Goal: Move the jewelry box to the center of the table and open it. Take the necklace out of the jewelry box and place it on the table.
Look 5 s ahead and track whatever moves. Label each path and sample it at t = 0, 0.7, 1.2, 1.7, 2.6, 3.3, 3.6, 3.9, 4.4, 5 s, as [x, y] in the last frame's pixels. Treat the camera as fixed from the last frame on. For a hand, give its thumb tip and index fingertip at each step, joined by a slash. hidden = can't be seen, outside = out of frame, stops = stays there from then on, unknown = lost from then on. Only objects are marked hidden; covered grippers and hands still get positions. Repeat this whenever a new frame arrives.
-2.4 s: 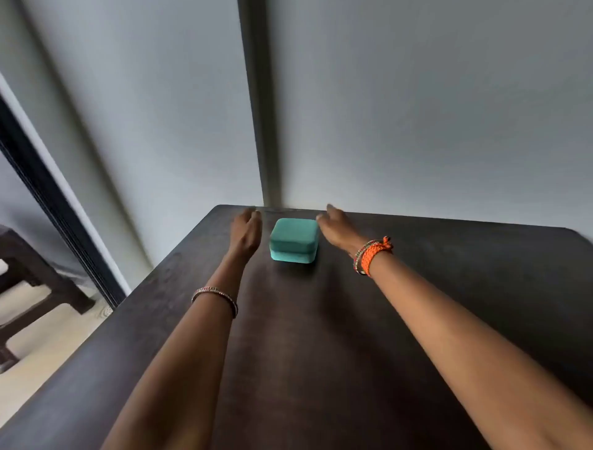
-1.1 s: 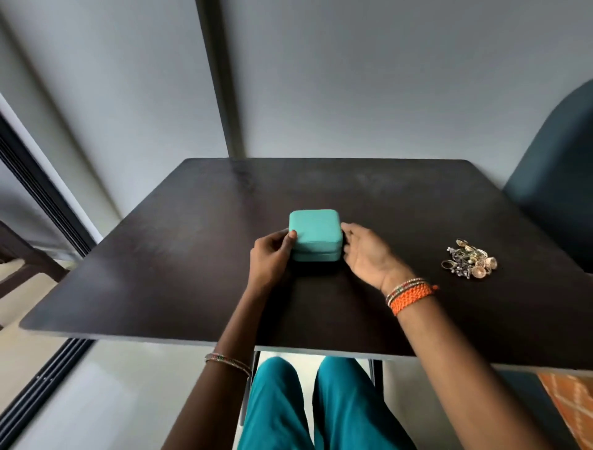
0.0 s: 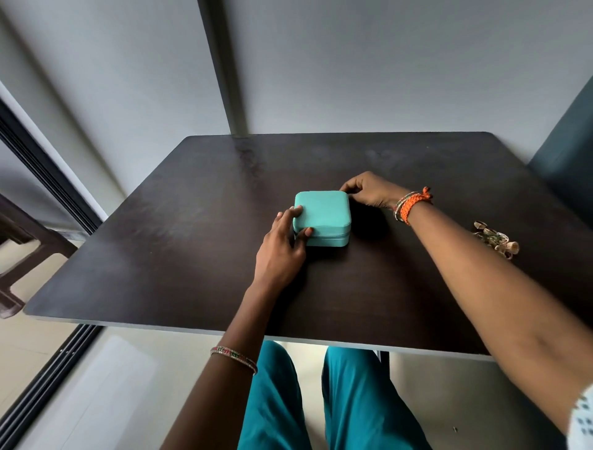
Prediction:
left hand: [308, 229]/[301, 209] [309, 227]/[300, 213] [298, 232]/[288, 209] [324, 240]/[307, 249] [285, 222]/[277, 222] [289, 220]/[295, 202] [305, 256]/[279, 194] [322, 254]/[284, 189] stops
right hand: [344, 200]/[339, 202] [354, 234]/[352, 238] [341, 225]/[334, 218] [342, 234]/[338, 215] [351, 239]/[343, 218] [351, 239]/[345, 218] [346, 232]/[346, 204] [346, 223]/[346, 207] [349, 151]/[340, 150] [341, 173]/[332, 164]

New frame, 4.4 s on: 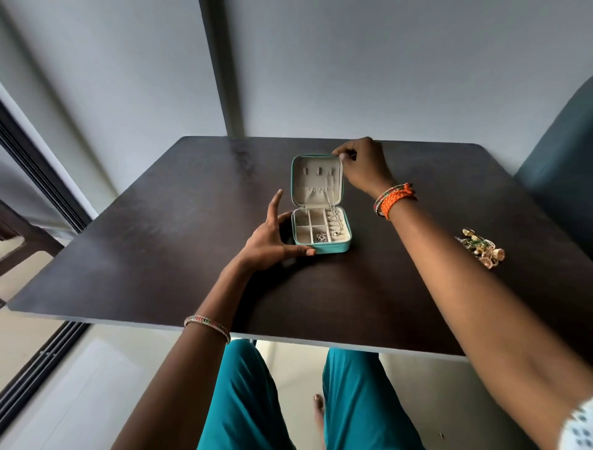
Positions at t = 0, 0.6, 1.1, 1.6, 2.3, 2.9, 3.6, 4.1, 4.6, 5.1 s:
short thin silver chain: hidden hidden hidden hidden hidden [304, 207] [299, 204] [336, 212] [317, 255] [322, 240]
left hand: [318, 255]/[282, 190] [316, 254]/[283, 192] [319, 252]/[299, 210] [317, 252]/[307, 224] [315, 253]/[285, 195] [309, 256]/[291, 204] [290, 199]/[300, 199] [274, 204]/[284, 202] [266, 196]/[277, 205] [276, 218]/[284, 230]
right hand: [345, 157]/[336, 156] [336, 178]/[327, 169] [362, 199]/[333, 194] [358, 235]/[326, 226] [301, 212]/[299, 206] [304, 194]/[305, 195] [329, 184]/[330, 182] [387, 192]/[388, 192] [356, 204]/[353, 211] [358, 199]/[346, 215]

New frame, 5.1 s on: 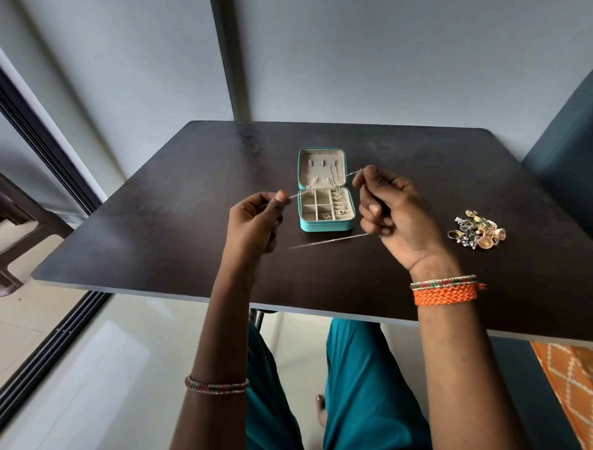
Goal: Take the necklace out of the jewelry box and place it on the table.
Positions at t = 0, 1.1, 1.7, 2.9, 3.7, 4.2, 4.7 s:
short thin silver chain: [326, 213] [358, 219] [394, 210] [413, 227] [411, 222] [410, 217] [412, 232]
left hand: [283, 192]/[290, 204] [308, 221]/[311, 221] [363, 235]/[363, 241] [410, 264]/[416, 284] [418, 269]/[414, 260] [419, 264]/[414, 254] [373, 233]/[382, 225]
right hand: [361, 173]/[350, 188] [392, 162]/[380, 169] [419, 157]/[413, 162] [401, 189]/[400, 190] [396, 191]/[399, 189] [397, 182]/[403, 183] [414, 181]/[402, 182]

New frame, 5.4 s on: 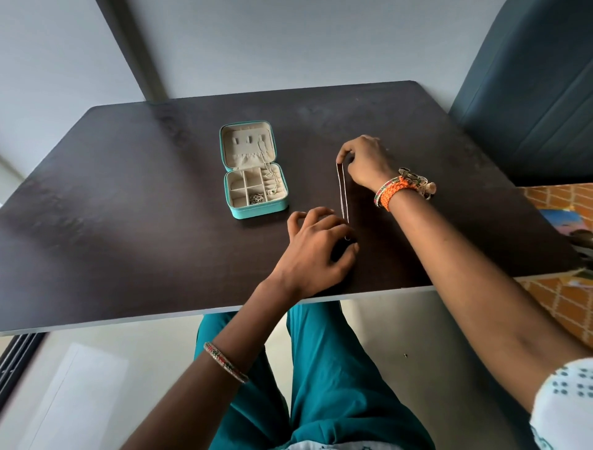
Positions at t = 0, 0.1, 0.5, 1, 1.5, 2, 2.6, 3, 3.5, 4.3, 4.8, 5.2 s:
teal jewelry box: [253, 174] [253, 174] [253, 174] [253, 174] [253, 174] [250, 173] [231, 179] [223, 189] [216, 189] stops
short thin silver chain: [343, 198] [343, 197] [346, 192] [348, 189] [338, 186] stops
silver necklace with pendant: [257, 198] [257, 198] [257, 198] [257, 198] hidden hidden hidden [218, 190] [202, 181] [207, 185] [210, 185] [219, 184]
left hand: [355, 243]/[354, 237] [354, 243]/[356, 232] [359, 246]/[363, 213] [361, 246]/[365, 212] [262, 172]/[273, 163] [237, 183]/[228, 173] [207, 196]/[207, 181] [193, 185]/[204, 183] [191, 162]/[200, 164] [192, 153]/[200, 159] [199, 164]/[205, 164] [188, 170]/[197, 177]
right hand: [359, 160]/[338, 163] [359, 161]/[338, 162] [361, 158]/[342, 156] [362, 156]/[341, 155] [330, 123]/[302, 128] [255, 192]/[256, 184] [242, 195]/[231, 189] [218, 177]/[217, 179] [204, 171]/[203, 160] [207, 166]/[200, 157] [212, 176]/[207, 174] [237, 150]/[232, 153]

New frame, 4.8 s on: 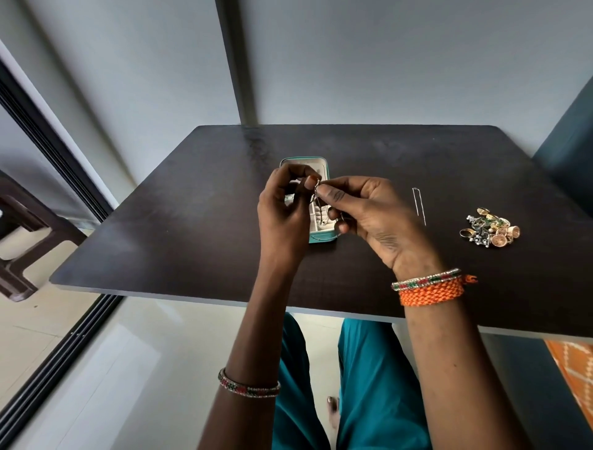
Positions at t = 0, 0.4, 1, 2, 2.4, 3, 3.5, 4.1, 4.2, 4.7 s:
silver necklace with pendant: [318, 198] [324, 198] [320, 177] [328, 165] [317, 171] [337, 194] [376, 187] [380, 215] [381, 214] [384, 219]
left hand: [309, 179]/[316, 180] [298, 183]/[306, 190] [310, 180]/[311, 185] [208, 158]/[225, 161] [211, 189]/[221, 188] [274, 170]/[278, 165] [334, 139]/[339, 138] [356, 157]/[366, 160] [357, 160]/[366, 163] [374, 166]/[373, 165]
right hand: [319, 190]/[315, 188] [341, 172]/[339, 174] [336, 163]/[329, 161] [411, 154]/[399, 150] [441, 150]/[435, 146] [405, 174]/[397, 178] [452, 219]/[471, 231] [402, 268]/[384, 267] [405, 266]/[394, 267] [403, 279]/[402, 269]

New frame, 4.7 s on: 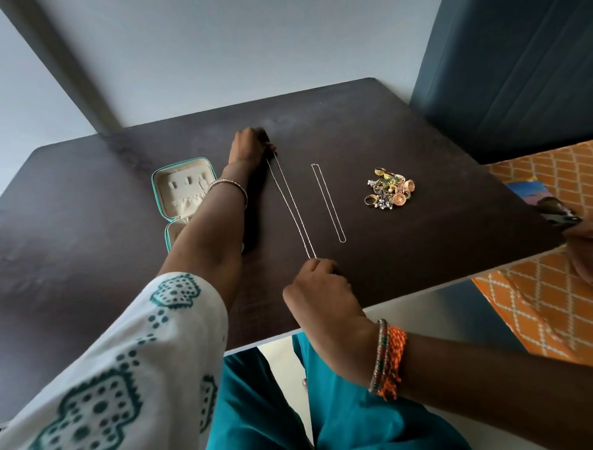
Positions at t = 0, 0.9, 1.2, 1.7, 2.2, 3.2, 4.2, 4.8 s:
teal jewelry box: [183, 207] [183, 207] [183, 207] [183, 207] [183, 207] [195, 218] [190, 218] [191, 220]
silver necklace with pendant: [292, 206] [291, 209] [290, 211] [293, 211] [293, 212] [258, 184] stops
left hand: [267, 149]/[267, 148] [265, 150]/[261, 149] [266, 149]/[262, 147] [269, 148]/[266, 146] [266, 140]/[261, 140] [164, 195]/[168, 211] [168, 198]/[168, 200] [167, 201]/[167, 202]
right hand: [321, 276]/[319, 262] [303, 262]/[314, 264] [306, 264]/[314, 266] [305, 266]/[315, 266] [313, 251]/[324, 255] [206, 178]/[210, 176] [205, 183]/[212, 176] [207, 161]/[210, 162]

